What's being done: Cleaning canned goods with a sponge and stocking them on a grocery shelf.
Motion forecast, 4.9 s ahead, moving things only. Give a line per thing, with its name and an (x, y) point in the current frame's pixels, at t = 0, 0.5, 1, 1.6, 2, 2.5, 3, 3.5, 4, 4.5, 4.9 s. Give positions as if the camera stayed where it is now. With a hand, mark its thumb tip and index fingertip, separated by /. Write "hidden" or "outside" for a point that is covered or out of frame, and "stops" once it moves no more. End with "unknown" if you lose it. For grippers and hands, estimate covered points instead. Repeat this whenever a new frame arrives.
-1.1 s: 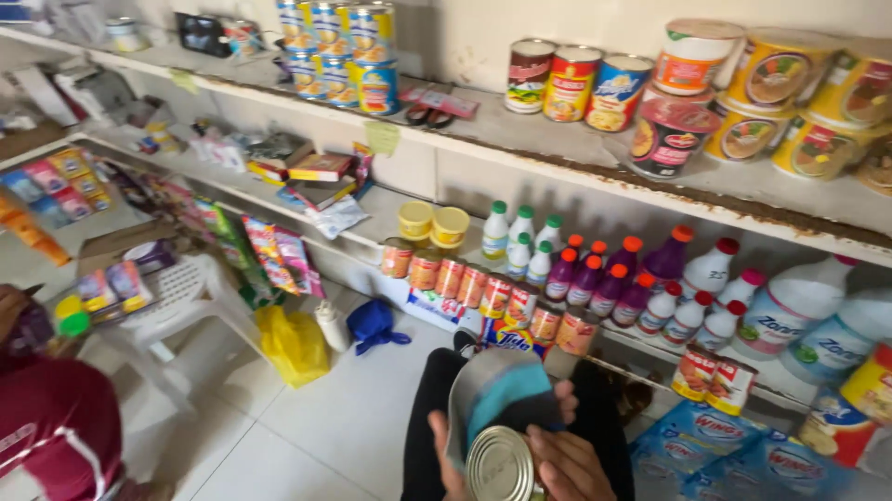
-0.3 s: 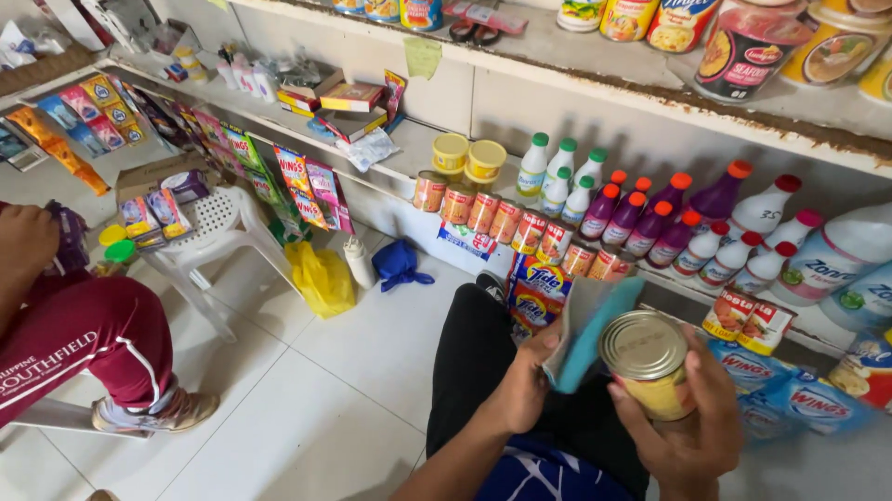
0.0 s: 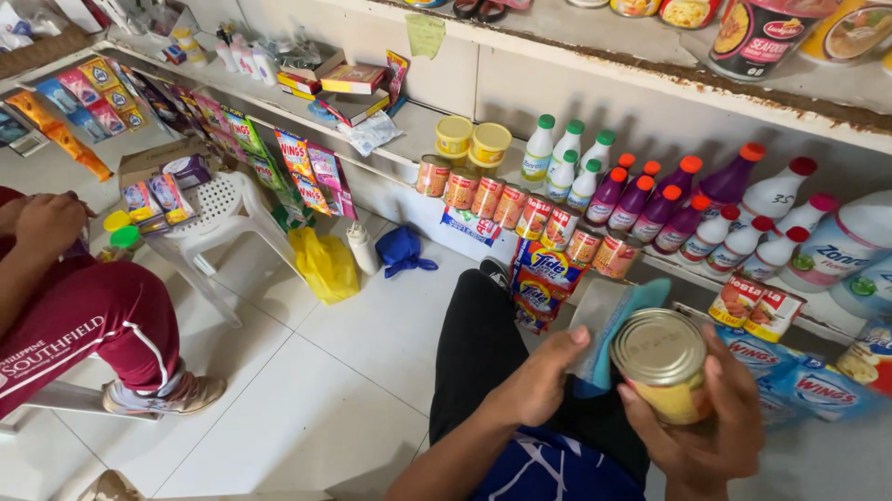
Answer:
yellow-labeled tin can: (665, 366) (670, 373) (663, 364) (664, 376) (678, 405) (666, 406) (692, 398) (692, 394) (688, 393) (687, 387) (680, 375)
blue and gray sponge cloth: (610, 328) (619, 329) (618, 316) (610, 363) (635, 377) (641, 376) (655, 372) (654, 375) (653, 371) (651, 369) (646, 374)
left hand: (571, 364)/(586, 336) (616, 354)/(628, 313) (600, 379)/(631, 352) (604, 373)/(602, 344) (643, 415)/(637, 347) (657, 412)/(662, 331) (662, 417)/(671, 345) (666, 418)/(678, 348) (660, 419)/(675, 364) (657, 417)/(672, 363) (653, 404)/(649, 334)
right hand: (632, 385)/(712, 361) (635, 391)/(715, 371) (627, 383)/(695, 358) (624, 400)/(692, 370) (609, 402)/(670, 373) (600, 418)/(660, 387) (625, 408)/(698, 380) (625, 401)/(695, 373) (623, 407)/(692, 375) (629, 403)/(697, 368) (628, 399)/(692, 370)

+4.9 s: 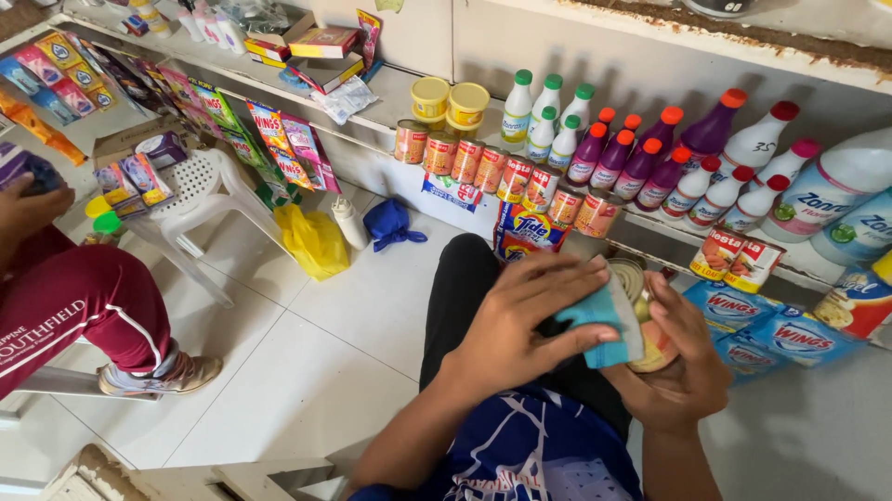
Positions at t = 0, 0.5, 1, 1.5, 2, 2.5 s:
right hand: (593, 345)/(653, 311) (595, 343)/(649, 312) (600, 337)/(663, 295) (606, 329)/(670, 290) (611, 332)/(672, 283) (604, 321)/(669, 280)

